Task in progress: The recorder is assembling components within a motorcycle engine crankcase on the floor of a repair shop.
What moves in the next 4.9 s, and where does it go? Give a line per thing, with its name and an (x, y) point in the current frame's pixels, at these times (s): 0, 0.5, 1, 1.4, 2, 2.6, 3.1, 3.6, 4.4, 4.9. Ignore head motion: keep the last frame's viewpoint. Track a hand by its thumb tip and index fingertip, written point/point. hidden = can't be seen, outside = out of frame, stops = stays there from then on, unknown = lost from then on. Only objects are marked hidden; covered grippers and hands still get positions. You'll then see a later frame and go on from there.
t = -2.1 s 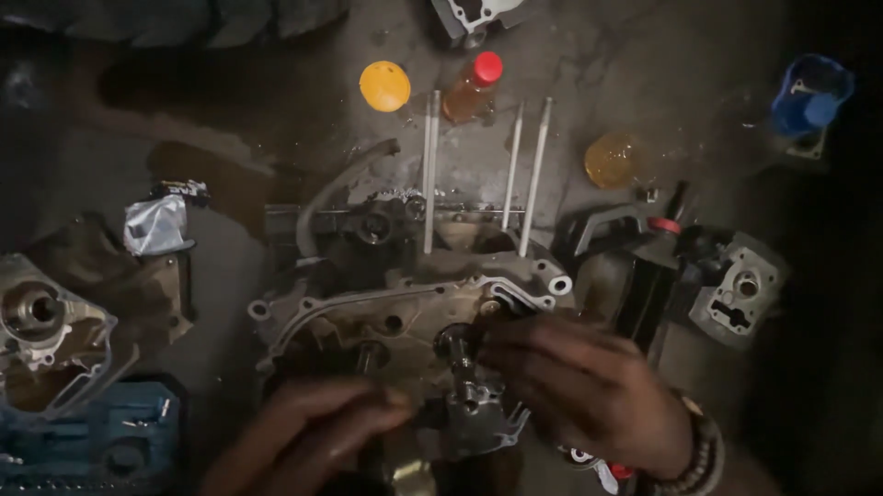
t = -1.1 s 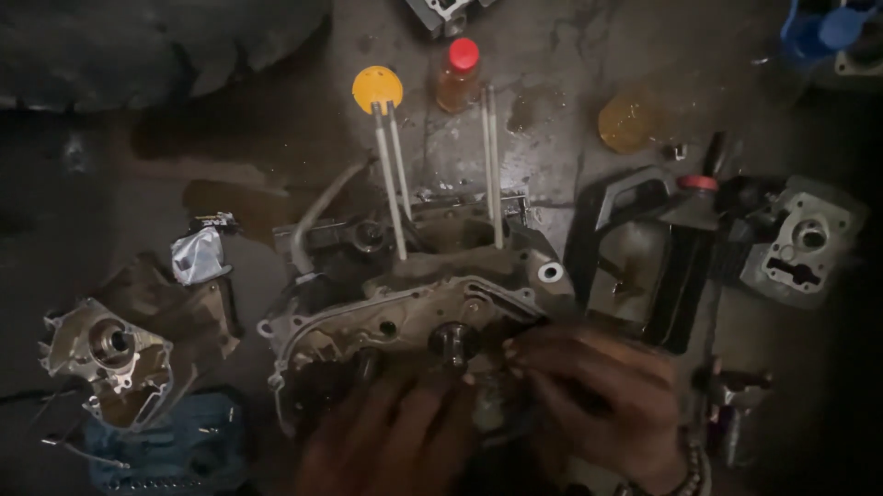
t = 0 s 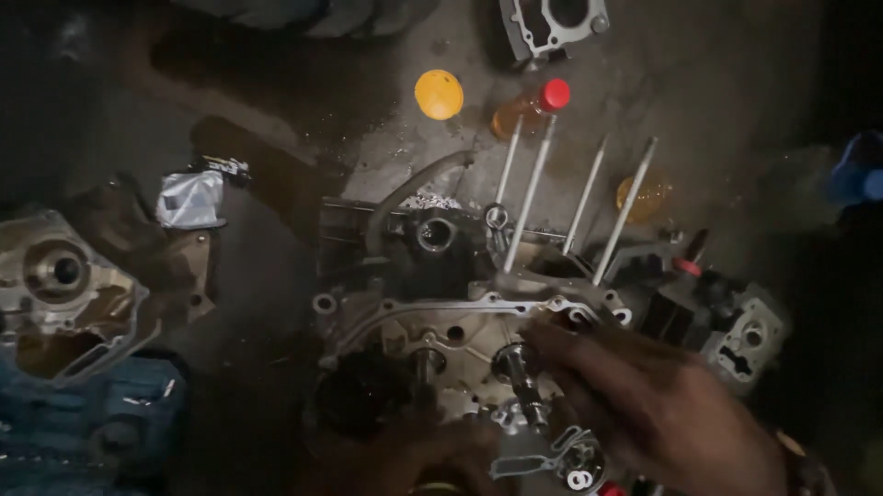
round metal gear hub: hidden (324, 463) (310, 443) (311, 435) (297, 425) (305, 429) stops
right hand: (559, 396)/(534, 330) (526, 384)/(505, 350) (525, 384)/(504, 354) (552, 397)/(503, 344) (543, 384)/(513, 365) (522, 387)/(501, 372) (531, 385)/(512, 382) (516, 391)/(518, 381) (523, 446)/(498, 381) (543, 394)/(496, 377)

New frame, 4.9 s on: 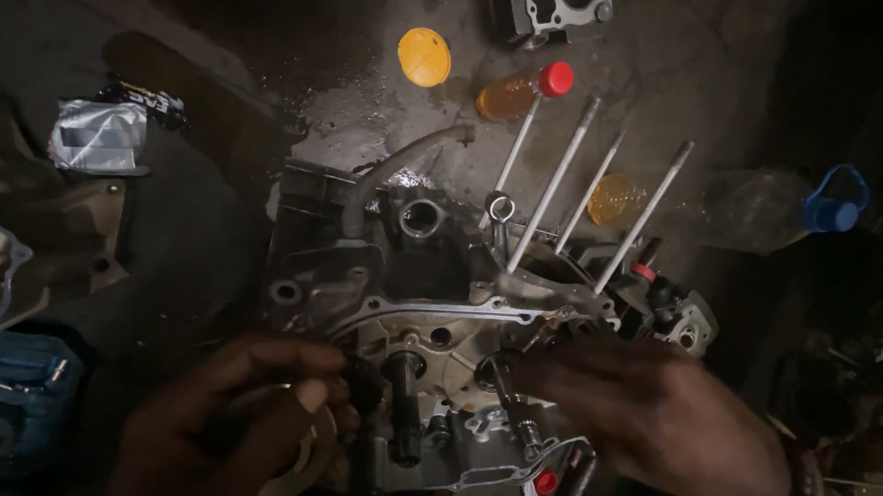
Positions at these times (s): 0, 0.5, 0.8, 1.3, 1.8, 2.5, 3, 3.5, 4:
round metal gear hub: (276, 435) (278, 434) (281, 431) (280, 429) (281, 428) (285, 434) (287, 433) (356, 443) outside
left hand: (311, 400)/(318, 370) (313, 395)/(323, 367) (312, 388)/(319, 362) (313, 390)/(318, 363) (313, 381)/(322, 364) (314, 390)/(327, 366) (315, 389)/(325, 364) (331, 386)/(380, 367) outside/(516, 409)
right hand: (561, 407)/(515, 387) (556, 407)/(516, 371) (551, 410)/(507, 365) (560, 396)/(508, 365) (552, 400)/(518, 366) (528, 391)/(509, 368) (541, 392)/(507, 363) (638, 416)/(616, 387) outside/(560, 465)

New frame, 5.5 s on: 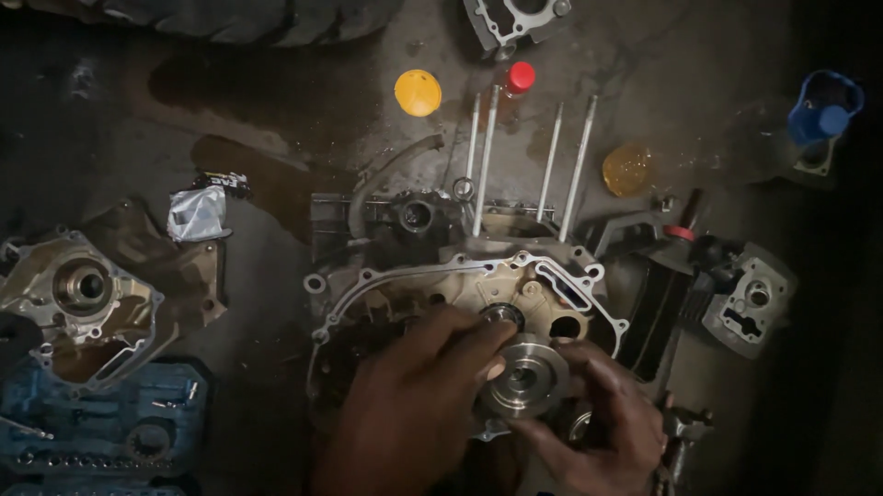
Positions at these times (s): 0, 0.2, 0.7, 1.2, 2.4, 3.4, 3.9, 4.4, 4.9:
round metal gear hub: (521, 378) (514, 370) (504, 358) (505, 361) (495, 361) stops
left hand: (491, 370)/(500, 330) (479, 365)/(495, 324) (475, 346)/(493, 311) (477, 348)/(505, 309) (463, 353)/(480, 317) (471, 361)/(476, 320) (474, 359)/(478, 321) (470, 354)/(476, 320) (465, 353)/(477, 318)
right hand: (509, 416)/(573, 351) (504, 404)/(567, 338) (501, 390)/(556, 322) (495, 390)/(553, 327) (506, 399)/(522, 320) (511, 397)/(527, 322) (489, 400)/(508, 315) (491, 393)/(513, 317) (489, 392)/(516, 319)

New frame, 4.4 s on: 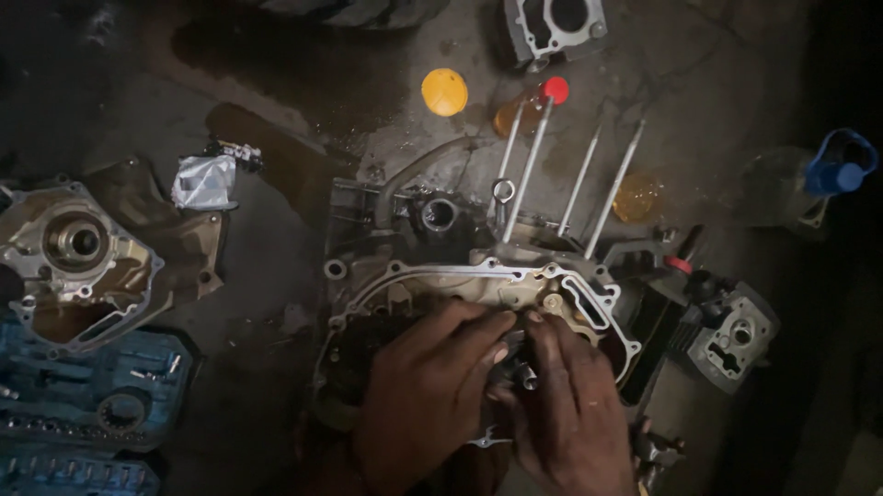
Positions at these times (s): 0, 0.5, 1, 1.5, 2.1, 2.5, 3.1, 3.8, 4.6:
left hand: (499, 349)/(508, 316) (495, 347)/(511, 314) (493, 344)/(509, 311) (495, 342)/(513, 312) (496, 340)/(509, 305) (495, 336)/(510, 302) (487, 358)/(509, 302) (501, 376)/(508, 334) (513, 343)/(504, 332)
right hand: (504, 391)/(540, 317) (503, 389)/(544, 319) (508, 390)/(551, 322) (500, 389)/(553, 331) (500, 385)/(553, 322) (492, 387)/(553, 321) (493, 387)/(555, 321) (494, 398)/(551, 322) (489, 401)/(550, 326)

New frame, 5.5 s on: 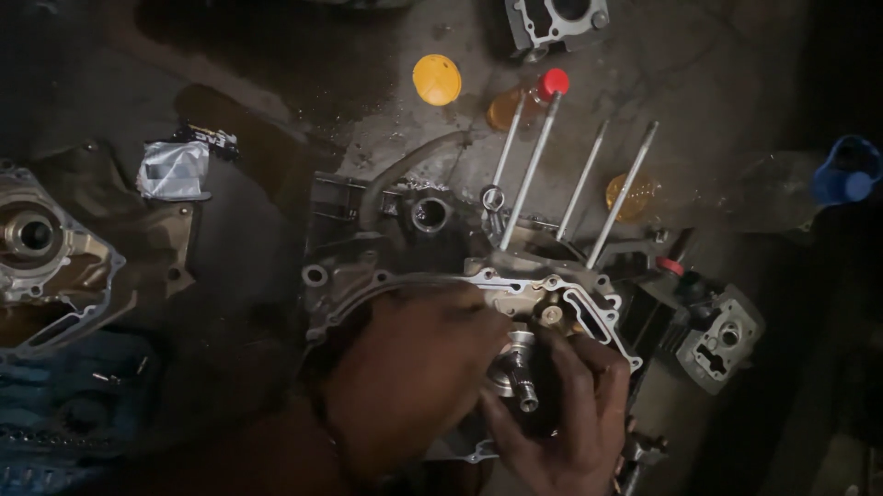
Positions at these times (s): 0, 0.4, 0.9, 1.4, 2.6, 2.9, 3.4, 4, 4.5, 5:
round metal gear hub: (512, 361) (509, 361) (512, 356) (508, 345) (511, 349) (510, 343) (510, 342) (504, 326) stops
left hand: (481, 375)/(498, 337) (472, 375)/(485, 346) (486, 365)/(495, 325) (502, 411)/(509, 364) (504, 401)/(514, 357) (508, 410)/(518, 359) (486, 371)/(479, 336) (482, 356)/(481, 310) (479, 366)/(488, 308) (486, 365)/(484, 308)
right hand: (485, 392)/(550, 334) (480, 396)/(491, 370) (487, 389)/(555, 336) (490, 397)/(552, 328) (500, 398)/(551, 325) (514, 388)/(550, 320) (493, 388)/(547, 321) (488, 356)/(541, 308) (517, 357)/(522, 307) (495, 368)/(531, 308)

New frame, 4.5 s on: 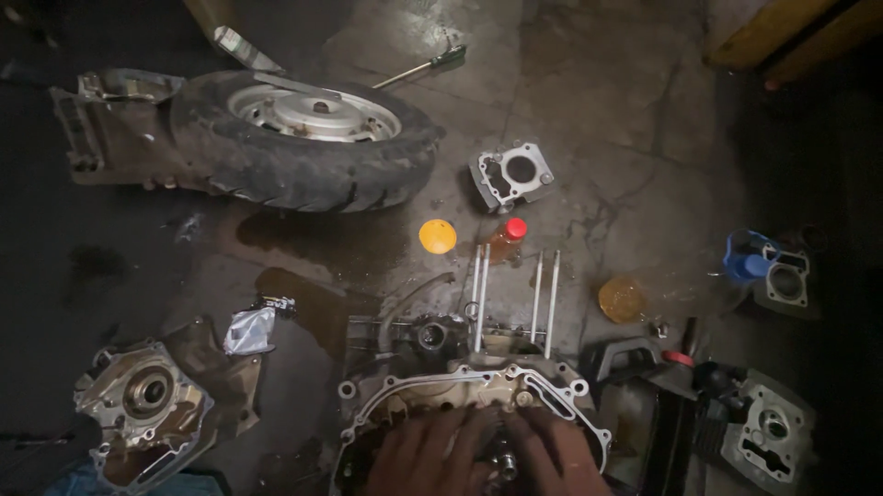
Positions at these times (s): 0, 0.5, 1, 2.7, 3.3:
round metal gear hub: (497, 437) (501, 436) (492, 441) hidden outside
left hand: (484, 475)/(482, 417) (491, 474)/(479, 418) (479, 476)/(471, 408) outside outside/(418, 466)
right hand: (520, 464)/(514, 414) (501, 477)/(518, 413) (488, 480)/(516, 410) outside/(560, 474) outside/(490, 477)

